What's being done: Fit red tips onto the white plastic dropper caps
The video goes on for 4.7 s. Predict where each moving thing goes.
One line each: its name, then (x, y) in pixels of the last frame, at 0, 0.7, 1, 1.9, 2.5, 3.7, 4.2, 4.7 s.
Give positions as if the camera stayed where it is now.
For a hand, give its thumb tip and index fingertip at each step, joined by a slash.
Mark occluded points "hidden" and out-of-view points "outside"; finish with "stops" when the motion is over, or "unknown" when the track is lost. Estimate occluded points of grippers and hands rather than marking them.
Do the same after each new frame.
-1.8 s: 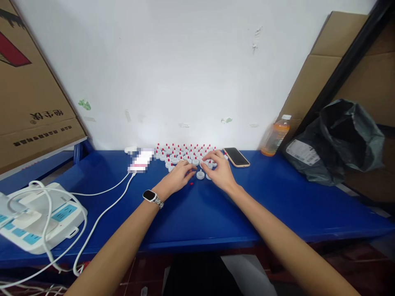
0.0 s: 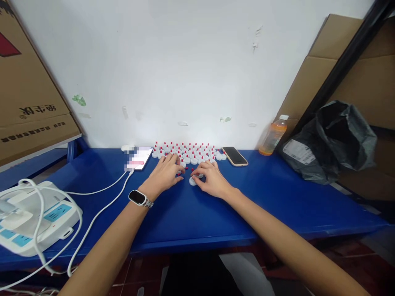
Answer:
white plastic dropper cap: hidden hidden hidden hidden hidden hidden (188, 154) (197, 160)
left hand: (184, 177)/(184, 173) (184, 174)/(184, 173) (189, 174)/(190, 174) (186, 172)/(188, 171) (193, 160)/(188, 169) (184, 178)/(184, 171) (179, 156)/(181, 156) (193, 157)/(191, 164)
right hand: (194, 177)/(191, 178) (195, 175)/(193, 176) (196, 176)/(194, 175) (198, 174)/(197, 167) (191, 172)/(190, 167) (184, 169)/(184, 166) (185, 155)/(184, 155) (195, 161)/(192, 158)

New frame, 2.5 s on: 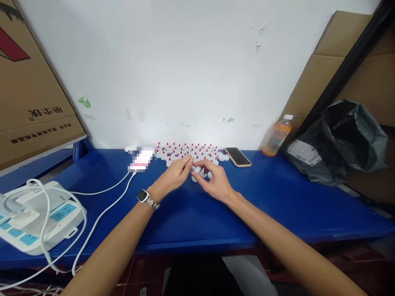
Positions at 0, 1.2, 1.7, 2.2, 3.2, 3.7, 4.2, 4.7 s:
white plastic dropper cap: hidden hidden (191, 155) (200, 161) (197, 161) (186, 170) stops
left hand: (196, 161)/(191, 170) (187, 178)/(187, 171) (182, 157)/(184, 156) (195, 157)/(194, 165) (189, 160)/(190, 165) (179, 165)/(184, 164) (177, 161)/(179, 159) (185, 155)/(185, 156)
right hand: (194, 173)/(193, 167) (187, 169)/(187, 166) (188, 155)/(187, 155) (198, 161)/(195, 158) (201, 157)/(200, 157) (186, 165)/(184, 168) (188, 166)/(190, 171) (195, 161)/(192, 156)

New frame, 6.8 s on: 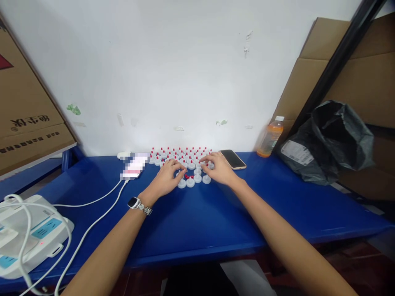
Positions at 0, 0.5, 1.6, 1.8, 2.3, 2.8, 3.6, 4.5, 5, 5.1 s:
white plastic dropper cap: hidden (194, 161) (192, 165) (192, 166) (189, 162) (193, 167) (193, 162) (209, 158) (193, 165) (190, 163)
left hand: (187, 170)/(187, 172) (183, 168)/(184, 168) (187, 164)/(186, 165) (188, 165)/(188, 169) (184, 156)/(186, 166) (190, 167)/(189, 170) (188, 157)/(186, 170) (171, 151)/(171, 164) (184, 172)/(187, 168) (184, 175)/(185, 168)
right hand: (202, 166)/(200, 164) (194, 164)/(193, 165) (190, 165)/(186, 162) (191, 167)/(187, 163) (191, 164)/(182, 159) (192, 170)/(187, 160) (192, 166)/(187, 159) (205, 160)/(202, 158) (194, 163)/(193, 163) (190, 162)/(189, 162)

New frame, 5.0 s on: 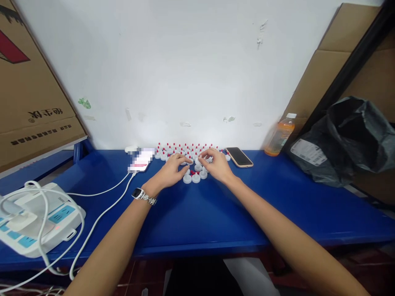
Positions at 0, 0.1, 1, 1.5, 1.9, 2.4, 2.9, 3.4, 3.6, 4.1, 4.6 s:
white plastic dropper cap: (200, 160) (197, 158) (191, 161) (190, 167) hidden hidden hidden hidden hidden hidden hidden
white plastic dropper cap: hidden hidden hidden hidden hidden hidden hidden (185, 154) (188, 155) (199, 159) (203, 160)
left hand: (191, 167)/(193, 164) (190, 171)/(191, 164) (191, 183)/(188, 167) (189, 158)/(189, 155) (196, 162)/(196, 163) (195, 165)/(194, 167) (176, 161)/(176, 166) (178, 160)/(176, 166) (185, 157)/(184, 161) (189, 152)/(190, 160) (192, 163)/(192, 167)
right hand: (200, 158)/(200, 159) (196, 157)/(196, 158) (190, 156)/(191, 155) (198, 153)/(195, 150) (197, 165)/(192, 157) (202, 155)/(203, 153) (194, 160)/(193, 161) (184, 152)/(184, 153) (192, 154)/(189, 153) (200, 161)/(198, 155) (202, 159)/(201, 158)

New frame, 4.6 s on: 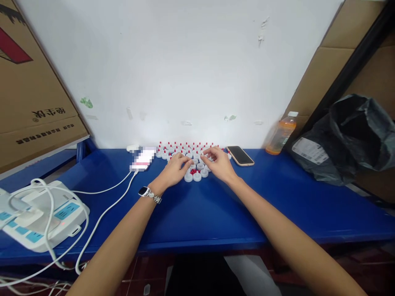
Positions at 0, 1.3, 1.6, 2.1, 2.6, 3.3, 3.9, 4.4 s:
white plastic dropper cap: hidden (181, 154) (194, 161) (197, 155) (209, 160) hidden hidden hidden
white plastic dropper cap: hidden hidden hidden hidden hidden (214, 158) (200, 160) (196, 155)
left hand: (193, 162)/(193, 166) (176, 156)/(174, 161) (192, 159)/(189, 165) (193, 151)/(195, 161) (192, 159)/(191, 165) (196, 163)/(195, 168) (196, 160)/(193, 163) (192, 151)/(194, 161)
right hand: (202, 157)/(202, 156) (180, 153)/(180, 152) (192, 163)/(189, 158) (198, 158)/(191, 153) (209, 157)/(209, 156) (211, 158)/(212, 159) (198, 164)/(192, 156) (198, 159)/(191, 154)

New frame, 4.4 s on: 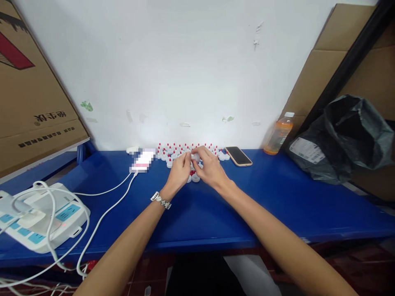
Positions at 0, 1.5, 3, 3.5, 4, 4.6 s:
white plastic dropper cap: hidden hidden (203, 157) (213, 160) (204, 179) (204, 179)
left hand: (191, 152)/(193, 162) (192, 165)/(191, 168) (198, 151)/(200, 161) (190, 155)/(187, 164) (194, 162)/(193, 166) (208, 155)/(205, 160)
right hand: (196, 160)/(190, 155) (199, 158)/(199, 160) (203, 158)/(197, 154) (211, 158)/(209, 156) (205, 180)/(204, 179) (218, 158)/(218, 159)

